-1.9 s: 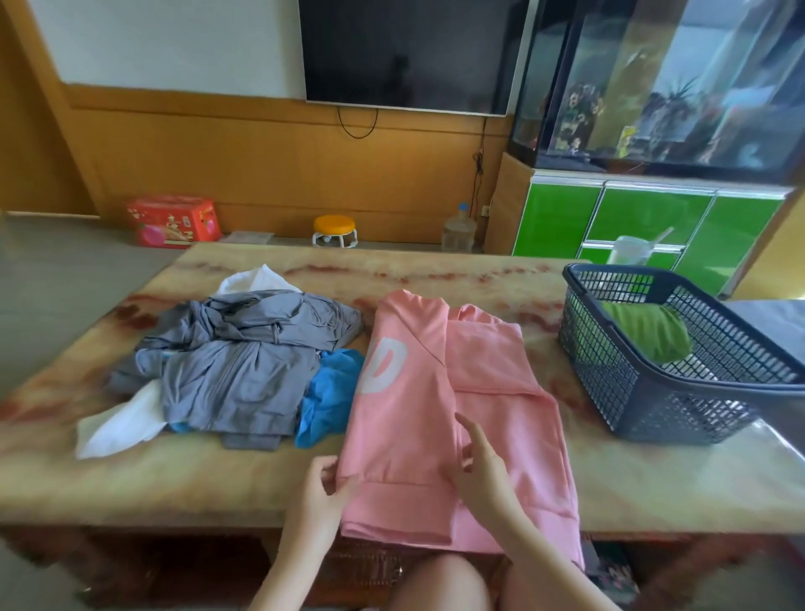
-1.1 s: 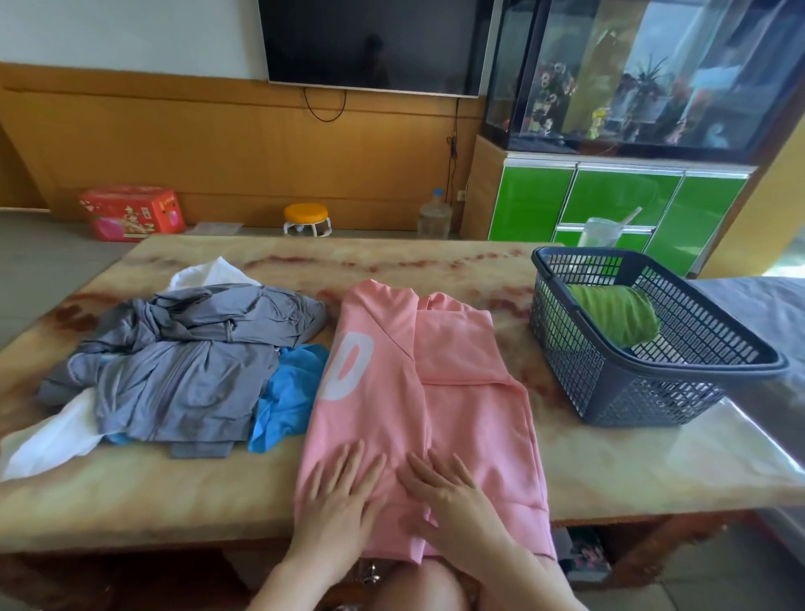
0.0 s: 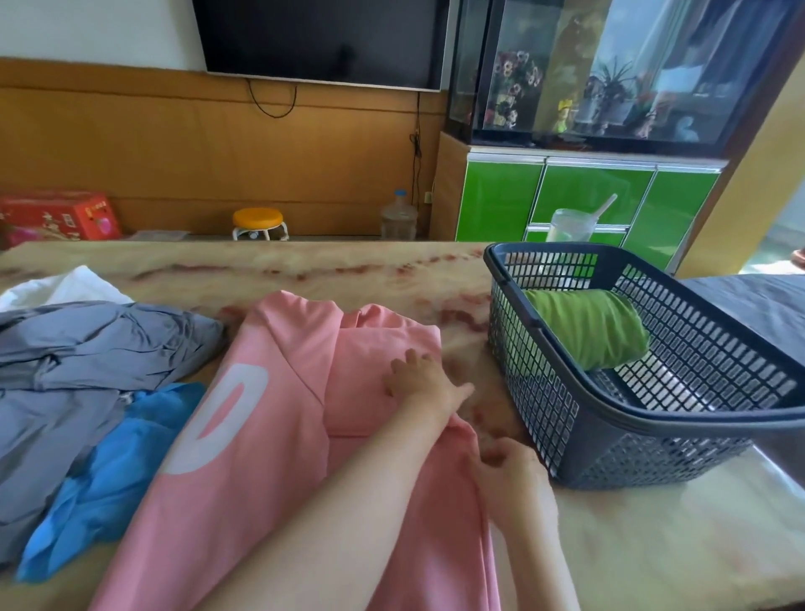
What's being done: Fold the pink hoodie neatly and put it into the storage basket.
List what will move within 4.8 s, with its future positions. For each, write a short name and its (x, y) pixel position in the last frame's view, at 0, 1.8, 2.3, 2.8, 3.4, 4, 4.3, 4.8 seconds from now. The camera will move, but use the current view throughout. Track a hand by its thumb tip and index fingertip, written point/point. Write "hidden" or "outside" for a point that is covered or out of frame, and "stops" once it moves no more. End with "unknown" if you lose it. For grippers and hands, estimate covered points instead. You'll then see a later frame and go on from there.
pink hoodie: (333, 460) (278, 447) (228, 499) (187, 520) (186, 530) (184, 532) (188, 531) (154, 542)
left hand: (470, 384)/(422, 358) (257, 347)/(282, 316) (247, 494)/(270, 474) outside outside outside outside outside
right hand: (464, 438)/(471, 461) (201, 483)/(221, 452) (276, 544)/(311, 516) outside outside outside outside outside

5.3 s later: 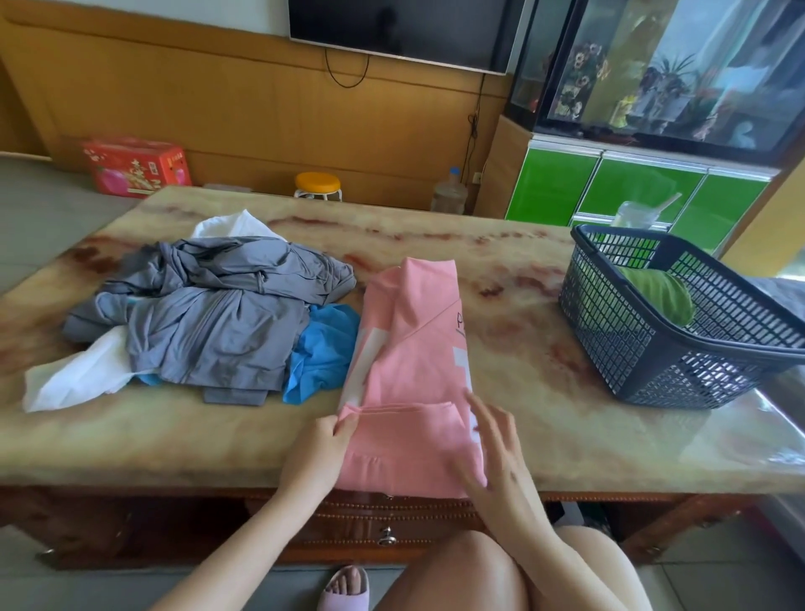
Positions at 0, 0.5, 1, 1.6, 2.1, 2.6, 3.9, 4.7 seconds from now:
pink hoodie: (410, 384) (409, 385) (419, 373) (417, 383) (413, 382) (432, 367) (443, 352) (426, 337)
left hand: (355, 406)/(342, 447) (378, 492)/(390, 434) (376, 373)/(370, 377) (368, 401)/(383, 377) (373, 454)/(386, 376) (391, 345)/(384, 323) (436, 380)/(425, 308) (429, 348)/(415, 299)
right hand: (445, 448)/(456, 395) (450, 487)/(434, 425) (464, 395)/(463, 408) (454, 415)/(471, 362) (444, 461)/(447, 385) (474, 385)/(468, 371) (433, 310)/(426, 308) (449, 313)/(435, 286)

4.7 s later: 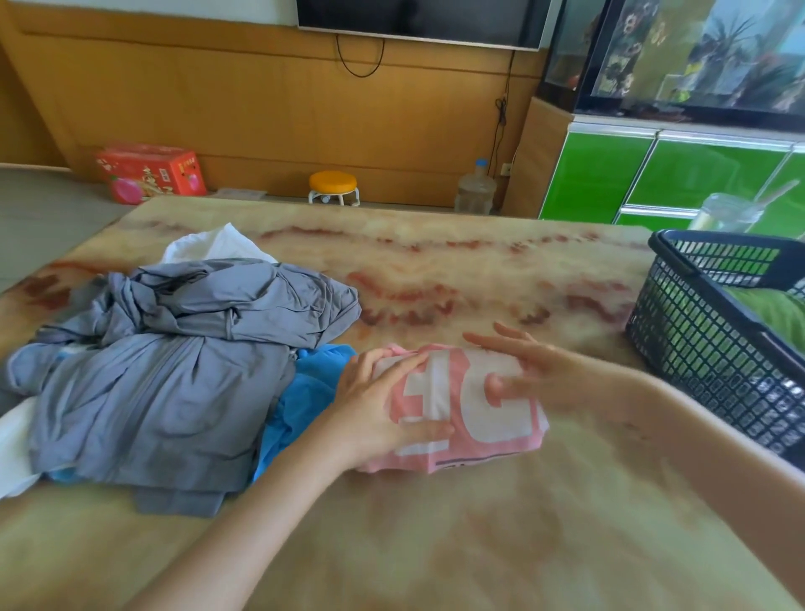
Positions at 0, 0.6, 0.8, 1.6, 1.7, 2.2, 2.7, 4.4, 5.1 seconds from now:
pink hoodie: (450, 409) (444, 407) (441, 407) (462, 455) (460, 454) (451, 447) (461, 447) (761, 423) (754, 429)
left hand: (455, 432)/(434, 348) (432, 407)/(420, 352) (425, 401)/(416, 348) (447, 469)/(445, 395) (449, 466)/(441, 395) (441, 493)/(448, 419) (473, 493)/(468, 414) (801, 416)/(784, 365) outside/(797, 362)
right hand: (484, 378)/(463, 331) (518, 430)/(486, 360) (510, 418)/(483, 362) (553, 501)/(519, 419) (550, 501)/(519, 417) (548, 509)/(519, 420) (574, 520)/(535, 421) outside outside/(804, 368)

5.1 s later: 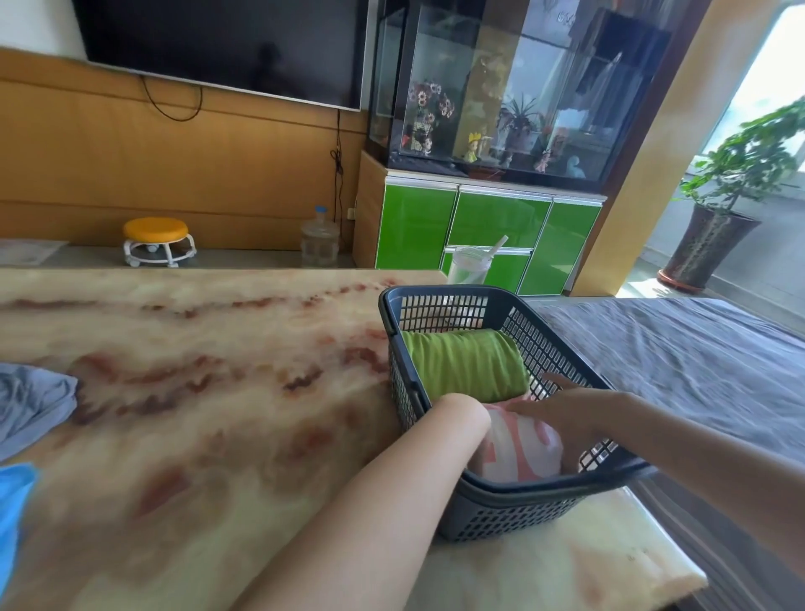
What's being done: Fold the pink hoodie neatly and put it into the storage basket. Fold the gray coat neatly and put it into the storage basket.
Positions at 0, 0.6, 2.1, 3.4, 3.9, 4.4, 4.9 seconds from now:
pink hoodie: (516, 443) (491, 430) stops
gray hooded coat: (30, 403) (30, 403) outside (102, 510) (134, 487) (140, 486) (150, 486)
blue garment: (13, 510) (13, 510) outside outside stops
left hand: (485, 464)/(476, 402) (449, 344)/(446, 306) outside (11, 527)/(5, 456) outside/(44, 458) (51, 528)/(89, 445) (30, 577)/(105, 521)
right hand: (555, 476)/(502, 399) (514, 407)/(498, 339) outside (79, 466)/(128, 394) (171, 282)/(183, 286) (249, 396)/(270, 383) (248, 388)/(257, 391)

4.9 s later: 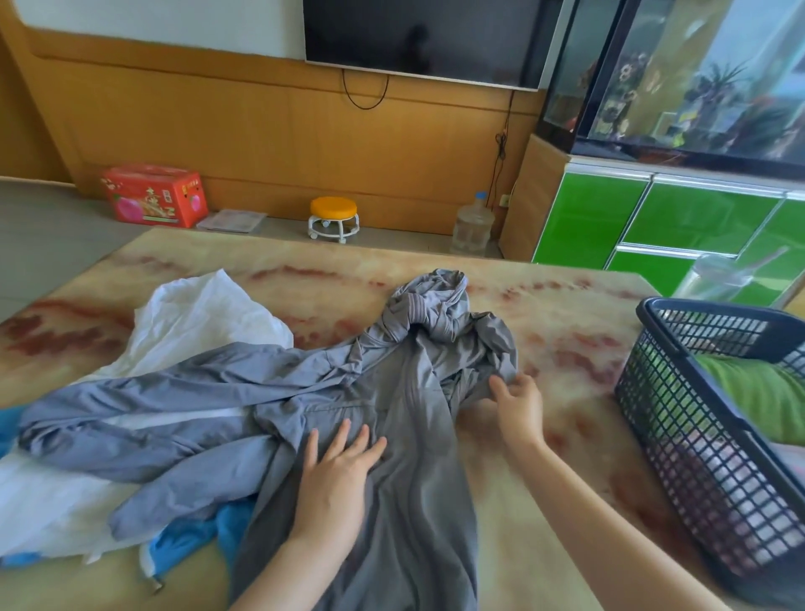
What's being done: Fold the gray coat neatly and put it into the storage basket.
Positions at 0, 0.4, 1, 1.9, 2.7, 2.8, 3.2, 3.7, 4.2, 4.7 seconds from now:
gray hooded coat: (384, 441) (395, 435) (384, 444) (387, 447) (391, 448) (391, 453) (385, 453) (392, 497) (428, 506) (432, 524)
left hand: (350, 499)/(391, 469) (332, 443)/(369, 403) (466, 604)/(446, 560) (439, 554)/(404, 524) (364, 532)/(388, 492) (365, 536)/(385, 500) (324, 553)/(321, 553) outside/(393, 602) outside/(393, 548) outside
right hand: (491, 378)/(495, 381) (587, 319)/(599, 312) (490, 441)/(490, 430) (527, 466)/(517, 468) (637, 512)/(614, 477) (560, 514)/(553, 485) (415, 485)/(420, 491) (508, 501)/(514, 495) (595, 604)/(615, 539) outside/(548, 580)

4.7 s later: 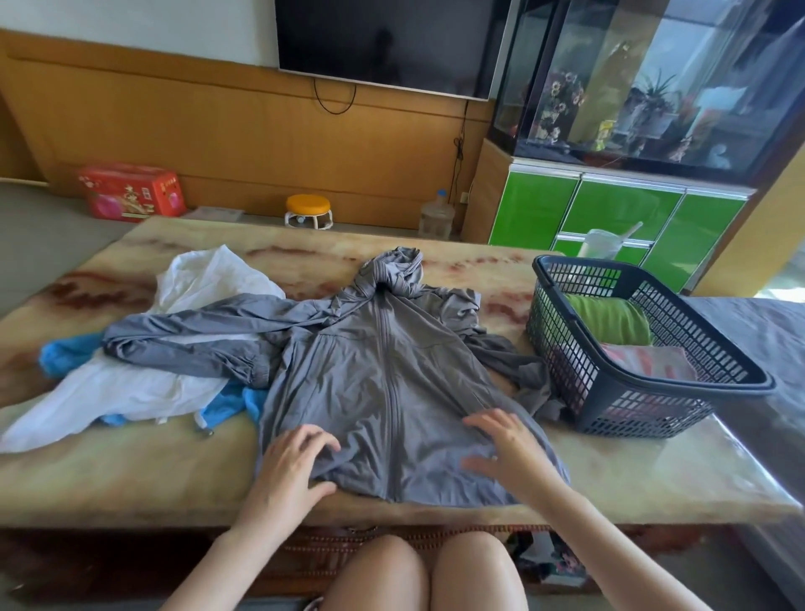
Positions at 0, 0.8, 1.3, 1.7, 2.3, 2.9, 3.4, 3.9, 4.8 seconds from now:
gray hooded coat: (387, 384) (386, 356) (383, 363) (386, 370) (378, 408) (382, 403) (385, 381) (387, 370) (383, 348)
left hand: (337, 496)/(341, 456) (327, 369)/(328, 368) (344, 420)/(341, 424) (297, 457)/(313, 430) (253, 500)/(292, 479) (349, 432)/(349, 389) (331, 354)/(333, 345) (331, 326)/(316, 309) (342, 284)/(335, 262)
right hand: (456, 458)/(460, 417) (437, 363)/(437, 369) (439, 442)/(441, 404) (483, 450)/(477, 435) (503, 513)/(495, 490) (431, 430)/(431, 390) (436, 377)/(432, 350) (422, 338)/(428, 321) (450, 290)/(449, 286)

